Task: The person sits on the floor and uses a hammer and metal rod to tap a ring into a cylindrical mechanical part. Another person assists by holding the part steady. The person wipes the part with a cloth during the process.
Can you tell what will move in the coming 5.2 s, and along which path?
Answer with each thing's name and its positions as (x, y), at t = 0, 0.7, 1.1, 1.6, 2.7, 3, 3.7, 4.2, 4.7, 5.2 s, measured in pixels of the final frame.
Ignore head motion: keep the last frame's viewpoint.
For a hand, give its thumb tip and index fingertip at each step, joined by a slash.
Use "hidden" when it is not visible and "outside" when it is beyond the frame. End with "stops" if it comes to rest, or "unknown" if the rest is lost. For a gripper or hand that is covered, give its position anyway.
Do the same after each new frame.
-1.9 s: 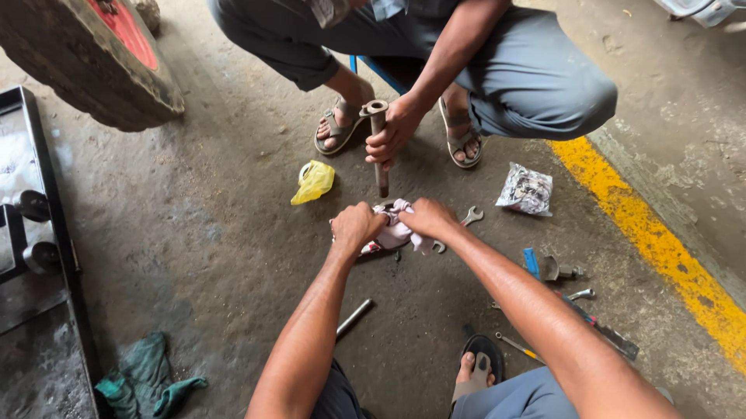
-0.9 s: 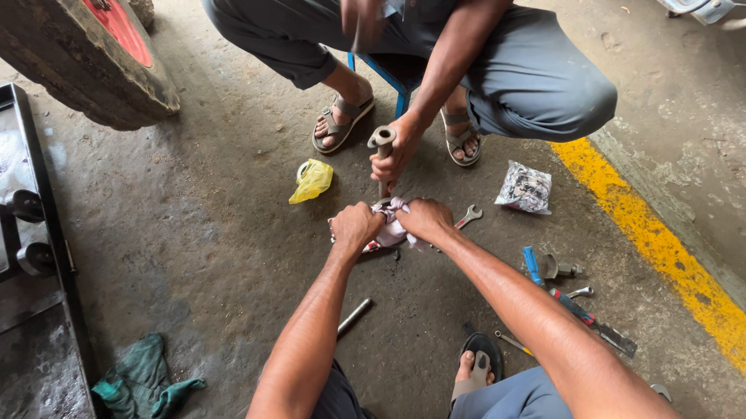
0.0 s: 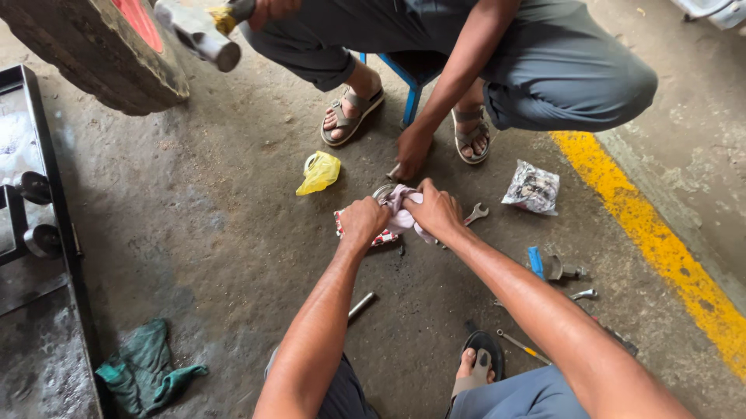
red cylindrical part with steel bearing ring: (388, 200) (394, 198) (400, 200) (407, 209) (405, 222) hidden hidden hidden (407, 220) (403, 223)
pale pink cloth: (402, 212) (406, 209) (414, 216) (419, 208) (412, 214) (416, 215) (415, 213) (408, 206) stops
left hand: (381, 208)/(370, 212) (383, 203)/(371, 208) (399, 206)/(385, 217) (410, 209)/(397, 233) (400, 214)/(388, 215) (398, 207)/(386, 211) (398, 204)/(387, 207) (404, 203)/(387, 206) (405, 203)/(389, 207) (405, 208)/(383, 214)
right hand: (404, 199)/(420, 192) (411, 203)/(418, 195) (412, 205)/(432, 205) (425, 204)/(433, 188) (417, 214)/(422, 197) (416, 217)/(420, 201) (423, 213)/(418, 206) (417, 202)/(428, 197) (417, 209)/(423, 209) (421, 214)/(430, 214)

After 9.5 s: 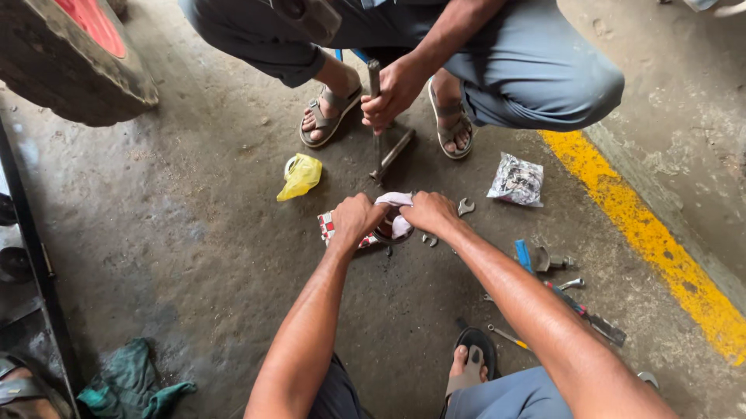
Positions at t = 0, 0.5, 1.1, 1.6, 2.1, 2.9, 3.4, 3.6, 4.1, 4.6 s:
red cylindrical part with steel bearing ring: (388, 221) (390, 225) (381, 214) (382, 209) (390, 214) (383, 216) (386, 216) (389, 220) (397, 236) (389, 232)
pale pink cloth: (396, 206) (391, 207) (381, 215) (383, 205) (393, 222) (390, 226) (396, 228) (398, 222) (385, 223) (390, 226)
left hand: (387, 205)/(368, 212) (382, 214)/(368, 217) (359, 213)/(352, 216) (365, 207)/(356, 212) (402, 221)/(376, 204) (375, 212)/(366, 220) (386, 214)/(370, 220) (387, 208)/(370, 229) (355, 215)/(348, 217) (385, 225)/(371, 238)
right hand: (405, 210)/(415, 208) (406, 214)/(411, 210) (399, 238)/(395, 230) (386, 205)/(395, 222) (403, 217)/(413, 209) (393, 212)/(411, 212) (399, 218)/(415, 219) (407, 212)/(421, 219) (406, 224)/(421, 224) (398, 223)/(414, 221)

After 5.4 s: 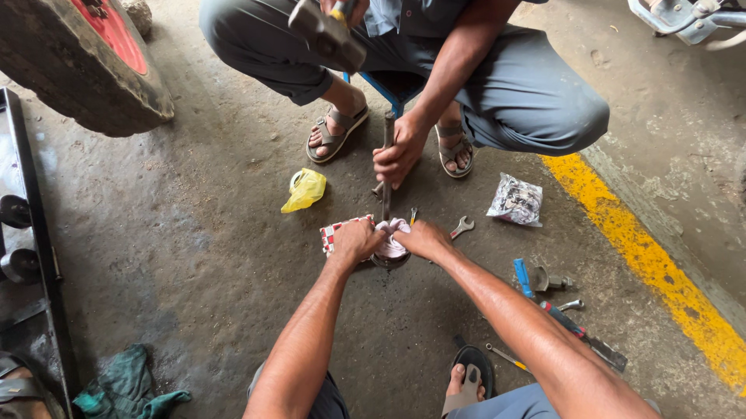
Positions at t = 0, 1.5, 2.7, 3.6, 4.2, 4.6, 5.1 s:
red cylindrical part with steel bearing ring: (389, 253) (388, 250) (386, 249) (379, 225) (385, 190) (426, 185) (441, 218)
pale pink cloth: (393, 237) (393, 232) (388, 232) (383, 220) (398, 212) (417, 223) (452, 255)
left hand: (386, 231)/(367, 235) (384, 224)/(368, 233) (378, 227)/(363, 230) (372, 218)/(357, 224) (384, 206)/(371, 208) (426, 224)/(390, 218) (435, 232)/(416, 217)
right hand: (396, 234)/(413, 240) (397, 227)/(413, 231) (392, 228)/(408, 231) (381, 210)/(393, 203) (397, 201)/(393, 215) (443, 204)/(434, 212) (460, 231)/(467, 207)

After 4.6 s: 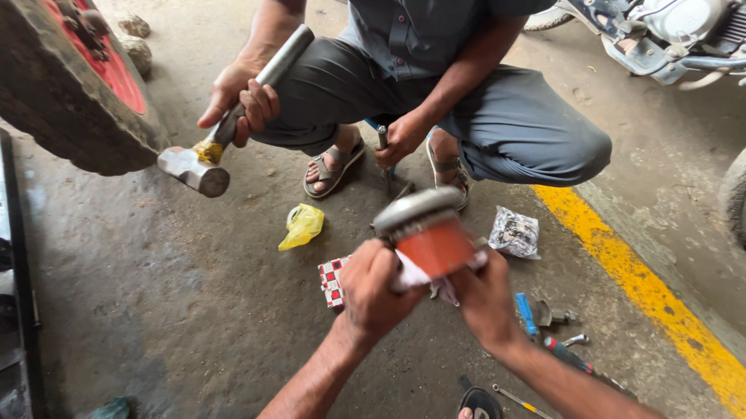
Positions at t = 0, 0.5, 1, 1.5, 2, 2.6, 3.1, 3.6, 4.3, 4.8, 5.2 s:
red cylindrical part with steel bearing ring: (429, 236) (445, 271) (442, 271) (437, 269) (436, 267) (421, 259) (427, 262) (425, 243) (411, 242) (415, 233) (414, 264)
pale pink cloth: (420, 275) (456, 310) (490, 302) (487, 305) (484, 304) (468, 294) (423, 267) (448, 278) (442, 276) (428, 252) (429, 279)
left hand: (429, 275)/(393, 270) (439, 285)/(420, 271) (436, 285)/(419, 263) (434, 282)/(418, 257) (434, 282)/(416, 255) (425, 275)/(414, 249) (422, 264)/(402, 233) (405, 256)/(400, 221) (404, 251)/(399, 221) (416, 261)/(403, 260) (423, 287)/(399, 285)
right hand: (446, 255)/(436, 263) (464, 285)/(470, 260) (460, 286)/(469, 257) (450, 288)/(467, 257) (446, 289)/(469, 256) (439, 284)/(459, 255) (431, 282)/(442, 251) (430, 269)/(438, 236) (424, 272)/(435, 245) (434, 251)/(441, 247) (435, 271)/(442, 270)

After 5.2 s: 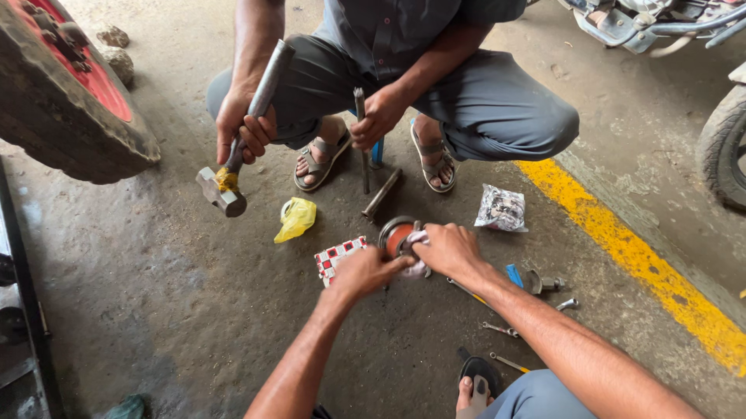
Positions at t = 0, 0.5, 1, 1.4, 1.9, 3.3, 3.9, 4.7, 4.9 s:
red cylindrical part with steel bearing ring: (400, 239) (399, 270) (371, 270) (388, 260) (403, 251) (407, 265) (385, 259) stops
pale pink cloth: (416, 253) (408, 295) (391, 277) (398, 272) (413, 259) (401, 256) (382, 256) (374, 245) (376, 248)
left hand: (410, 260)/(387, 261) (396, 271)/(388, 261) (369, 257)/(358, 259) (382, 255)/(369, 255) (397, 251)/(400, 239) (398, 252)/(380, 264) (377, 246)/(363, 256) (368, 236)/(354, 246) (370, 239)/(355, 250)
right hand: (422, 245)/(428, 243) (408, 274)/(414, 267) (416, 295)/(412, 289) (401, 257)/(405, 264) (421, 242)/(430, 252) (419, 245)/(427, 252) (396, 249)/(409, 255) (388, 239)/(402, 243) (390, 243)/(402, 247)

